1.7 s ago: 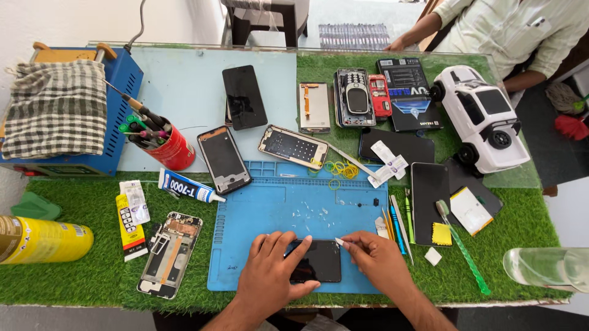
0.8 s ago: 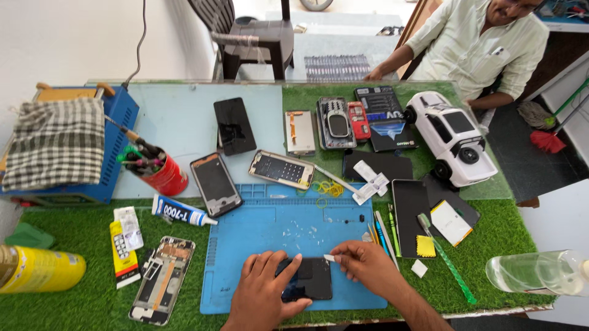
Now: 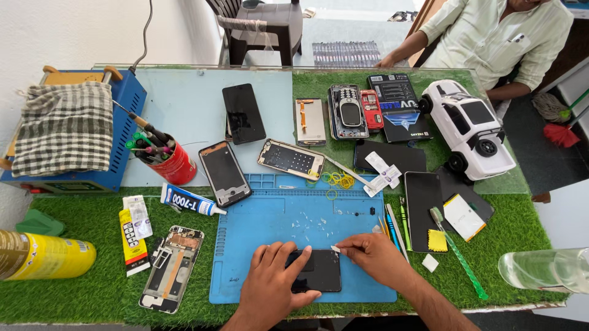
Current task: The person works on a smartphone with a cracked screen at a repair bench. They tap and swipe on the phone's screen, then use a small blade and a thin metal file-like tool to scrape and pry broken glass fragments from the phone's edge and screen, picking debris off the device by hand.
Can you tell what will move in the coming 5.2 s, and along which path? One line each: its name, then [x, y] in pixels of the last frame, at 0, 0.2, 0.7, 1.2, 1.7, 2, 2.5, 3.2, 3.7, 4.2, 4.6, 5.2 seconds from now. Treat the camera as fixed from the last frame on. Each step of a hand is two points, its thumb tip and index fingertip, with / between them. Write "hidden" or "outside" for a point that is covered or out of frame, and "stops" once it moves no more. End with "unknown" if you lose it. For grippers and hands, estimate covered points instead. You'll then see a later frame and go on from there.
right hand: [344, 252]/[338, 249] [336, 247]/[328, 244] [344, 253]/[340, 249] [347, 253]/[339, 249] [345, 262]/[339, 252] [343, 266]/[339, 253] [349, 260]/[349, 261] [346, 249]/[342, 251] [347, 248]/[348, 252] [350, 247]/[349, 251] [349, 248]/[346, 252] [347, 252]/[346, 256]

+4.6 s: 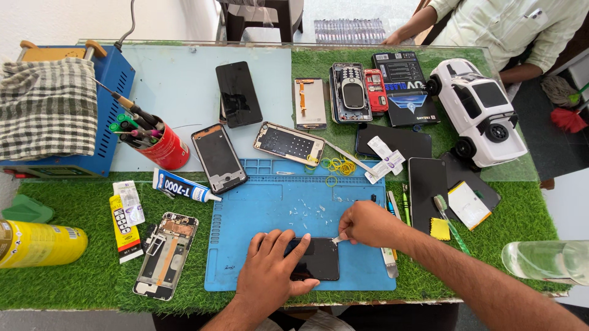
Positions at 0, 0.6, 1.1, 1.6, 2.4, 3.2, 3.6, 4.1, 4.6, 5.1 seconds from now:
right hand: [348, 235]/[345, 239] [346, 238]/[345, 242] [345, 237]/[342, 240] [343, 244]/[341, 248] [343, 239]/[340, 242] [338, 249]/[342, 253] [346, 254]/[345, 244] [350, 251]/[349, 241] [350, 251]/[345, 243] [332, 265]/[333, 254]

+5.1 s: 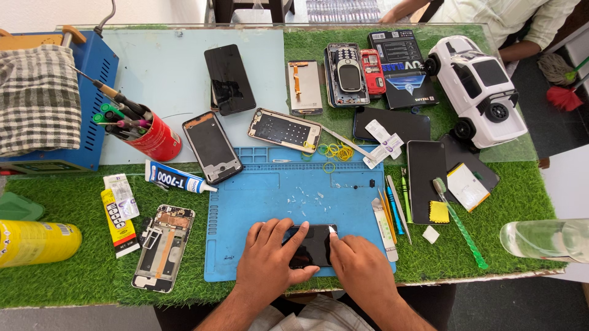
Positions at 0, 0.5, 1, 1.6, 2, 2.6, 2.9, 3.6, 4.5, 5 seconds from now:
small metal scalpel blade: [332, 231] [344, 232] stops
left hand: [315, 272]/[303, 226] [313, 272]/[301, 226] [309, 269]/[296, 225] [308, 269]/[296, 225] [308, 272]/[296, 226] [303, 271]/[293, 226] [302, 270]/[293, 226] [302, 271]/[292, 227] [303, 272]/[293, 227] [309, 271]/[297, 226]
right hand: [331, 250]/[332, 240] [393, 243]/[388, 221] [398, 308]/[411, 266] [425, 311]/[381, 329] [445, 318]/[487, 285] [427, 322]/[480, 291] [430, 323]/[472, 285] [428, 328]/[464, 278] [398, 305]/[437, 253] [340, 247]/[349, 238]

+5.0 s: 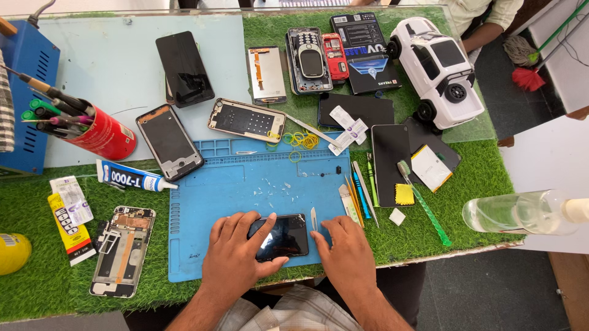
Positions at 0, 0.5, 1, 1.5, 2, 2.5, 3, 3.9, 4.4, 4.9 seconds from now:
left hand: [285, 262]/[271, 218] [287, 261]/[272, 217] [288, 266]/[271, 215] [295, 266]/[277, 216] [297, 255]/[292, 225] [322, 301]/[316, 271] [311, 300]/[308, 279] [289, 291]/[279, 284] [290, 301]/[286, 272] [288, 288]/[285, 279]
right hand: [315, 236]/[324, 226] [324, 230]/[328, 227] [319, 229]/[327, 227] [319, 227]/[326, 226] [325, 233]/[329, 236] [345, 321]/[353, 317] [342, 317]/[349, 317] [312, 295]/[318, 298] [298, 286]/[309, 283] [292, 292]/[298, 282]

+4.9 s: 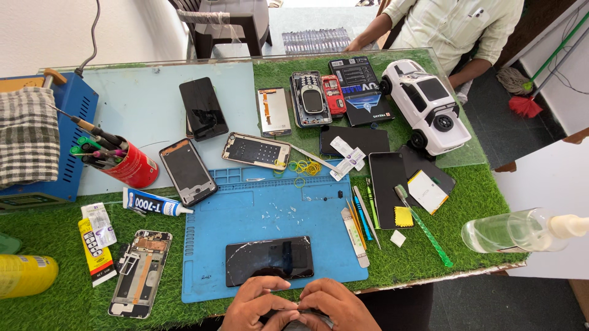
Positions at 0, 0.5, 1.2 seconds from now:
left hand: [295, 315]/[292, 306] [288, 319]/[286, 309] [287, 316]/[279, 309]
right hand: [300, 318]/[305, 308] [301, 322]/[310, 316] [309, 323]/[316, 317]

